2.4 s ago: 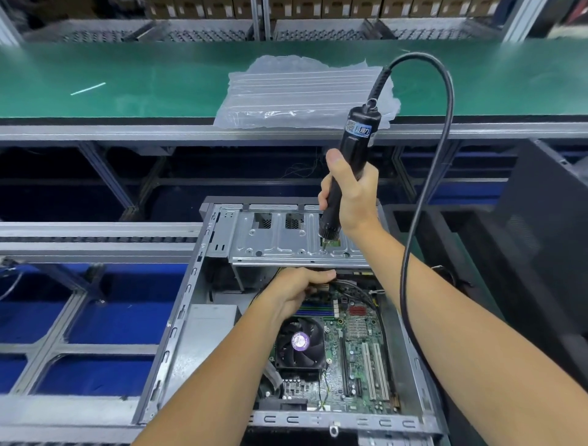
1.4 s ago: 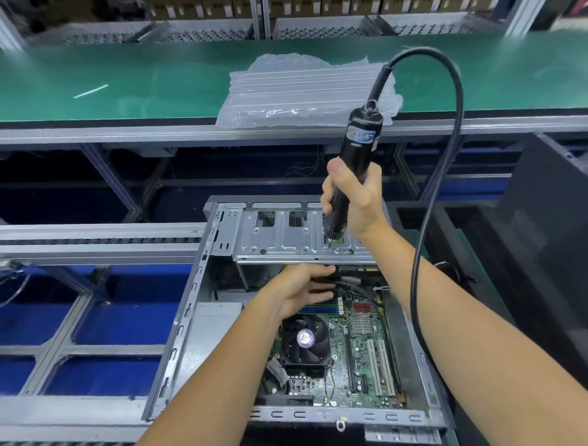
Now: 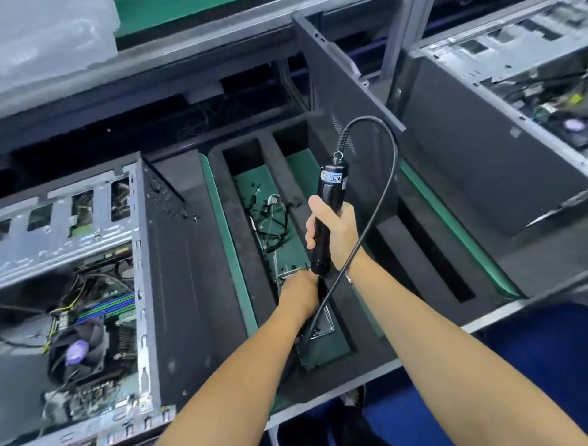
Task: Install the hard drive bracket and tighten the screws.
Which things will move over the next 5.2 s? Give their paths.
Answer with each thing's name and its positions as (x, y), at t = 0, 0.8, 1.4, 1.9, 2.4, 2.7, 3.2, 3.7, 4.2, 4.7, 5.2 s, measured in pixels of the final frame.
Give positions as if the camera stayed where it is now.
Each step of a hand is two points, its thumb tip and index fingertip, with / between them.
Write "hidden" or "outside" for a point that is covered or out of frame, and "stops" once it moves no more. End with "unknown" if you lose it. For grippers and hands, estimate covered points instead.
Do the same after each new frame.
black corded electric screwdriver: (328, 217) (326, 196) (219, 29) outside outside outside outside outside (3, 107) outside outside
small screw: hidden hidden (227, 186) (57, 207) (66, 211) outside hidden hidden hidden hidden hidden
left hand: (305, 288)/(311, 288) (300, 285)/(303, 287) (224, 189)/(214, 190) (61, 218)/(59, 211) (71, 221)/(65, 208) (102, 291)/(100, 312) (62, 255)/(100, 272) (113, 265)/(149, 273) (101, 245)/(134, 252) (101, 251)/(111, 268) (82, 195)/(82, 190)
right hand: (304, 198)/(316, 223) (301, 174)/(305, 206) outside/(196, 56) outside outside outside outside outside outside/(8, 129) outside outside

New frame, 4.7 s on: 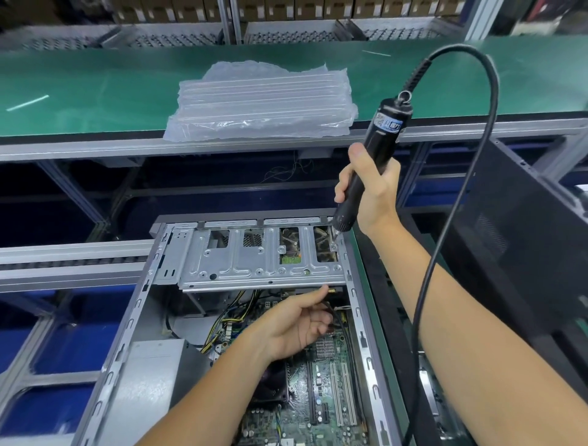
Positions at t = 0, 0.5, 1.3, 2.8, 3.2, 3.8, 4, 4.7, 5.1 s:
black corded electric screwdriver: (370, 166) (423, 151) (517, 277) (490, 319) (504, 322) (509, 321) (510, 319) outside (408, 119)
small screw: hidden hidden hidden hidden hidden hidden hidden (441, 235) (322, 213)
left hand: (333, 289)/(324, 304) (340, 241)/(335, 235) (450, 315)/(444, 313) unknown
right hand: (348, 144)/(348, 160) (408, 119)/(397, 150) (494, 243)/(502, 280) (472, 298)/(473, 320) (484, 298)/(489, 324) (491, 295)/(494, 322) (490, 293)/(493, 322) outside (399, 66)/(383, 113)

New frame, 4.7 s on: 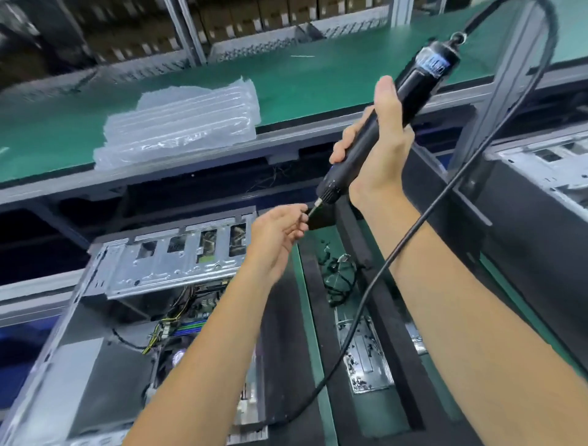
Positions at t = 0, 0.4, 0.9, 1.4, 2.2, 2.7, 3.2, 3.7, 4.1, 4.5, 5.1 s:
black corded electric screwdriver: (384, 124) (210, 126) (211, 142) (209, 156) (210, 168) (210, 170) (214, 172) (209, 168) (305, 172) (395, 257) (397, 290)
small screw: (308, 216) (204, 213) (216, 222) (230, 232) hidden hidden hidden hidden hidden hidden hidden
left hand: (300, 212)/(308, 209) (202, 221)/(203, 212) (214, 226)/(213, 219) (223, 229)/(229, 224) (237, 236)/(241, 234) (240, 235)/(241, 234) (238, 236)/(241, 234) (241, 237)/(241, 236) (249, 225)/(237, 232) (357, 296)/(358, 295) (359, 353)/(359, 350)
right hand: (370, 87)/(362, 124) (184, 87)/(194, 124) (180, 110)/(202, 138) (182, 135)/(199, 155) (188, 151)/(197, 167) (186, 156)/(201, 174) (186, 163)/(208, 185) (185, 160)/(198, 179) (285, 147)/(293, 173) (376, 234)/(379, 262) (379, 271)/(387, 294)

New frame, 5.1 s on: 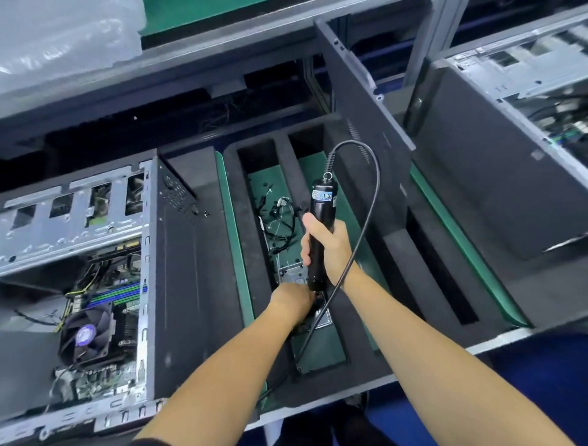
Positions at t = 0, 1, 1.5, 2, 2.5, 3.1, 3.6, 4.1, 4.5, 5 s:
black corded electric screwdriver: (320, 235) (329, 233) (329, 233) (328, 235) (327, 232) (328, 233) stops
left hand: (297, 298)/(299, 294) (301, 285)/(302, 283) (297, 283)/(299, 281) (294, 286)/(303, 282) (294, 292)/(304, 288) (298, 291)/(303, 285) (293, 288)/(302, 283) (302, 295)/(308, 295) (299, 280)/(310, 281) (309, 284)/(310, 281)

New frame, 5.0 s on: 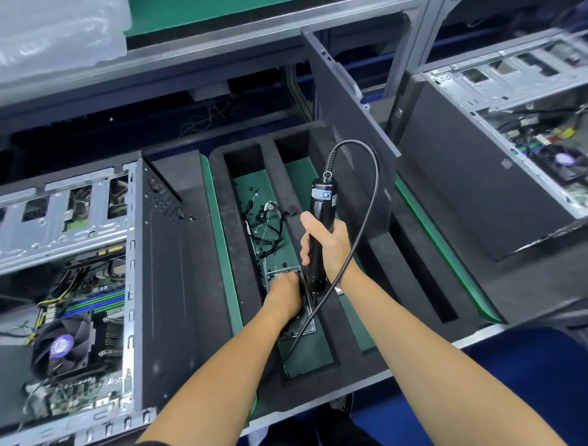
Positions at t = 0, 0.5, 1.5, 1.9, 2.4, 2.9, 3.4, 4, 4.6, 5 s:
black corded electric screwdriver: (321, 235) (320, 235) (320, 235) (317, 233) (318, 229) (317, 232) (309, 248) (310, 255) stops
left hand: (297, 287)/(297, 284) (290, 289)/(292, 290) (278, 295)/(286, 295) (280, 295)/(289, 295) (285, 287)/(284, 286) (281, 301)/(286, 295) (287, 305)/(286, 307) (289, 305)/(288, 302) (285, 283)/(290, 289) (285, 278)/(296, 280)
right hand: (299, 215)/(310, 241) (299, 215)/(310, 240) (297, 213)/(307, 238) (296, 212)/(306, 235) (297, 208)/(308, 231) (295, 210)/(305, 233) (286, 225)/(296, 245) (291, 228)/(299, 252) stops

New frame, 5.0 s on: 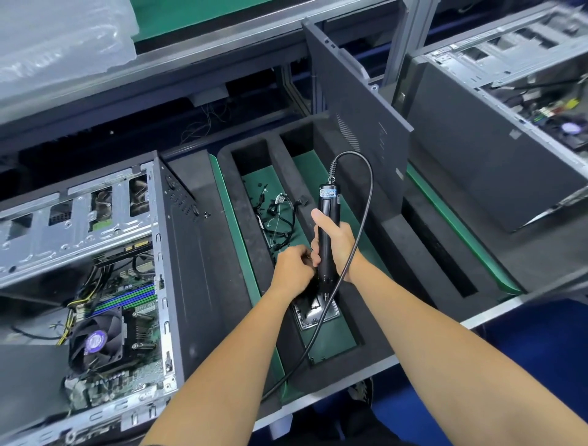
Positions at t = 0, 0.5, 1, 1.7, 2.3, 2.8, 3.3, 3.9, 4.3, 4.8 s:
black corded electric screwdriver: (328, 238) (328, 239) (328, 238) (327, 237) (329, 235) (326, 226) (191, 92) (302, 217) (309, 231) (313, 234)
left hand: (303, 266)/(314, 266) (303, 278)/(307, 276) (300, 287)/(305, 284) (304, 289)/(309, 286) (301, 283)/(307, 279) (303, 232)/(309, 237) (201, 202)/(201, 196) (292, 251)/(294, 249) (296, 282)/(295, 276) (308, 304)/(305, 299)
right hand: (307, 213)/(317, 237) (308, 213)/(318, 238) (307, 215)/(318, 235) (307, 214)/(317, 236) (309, 211)/(318, 235) (307, 194)/(314, 222) (146, 36)/(174, 99) (274, 193)/(290, 220) (281, 212)/(299, 233) (287, 219)/(303, 238)

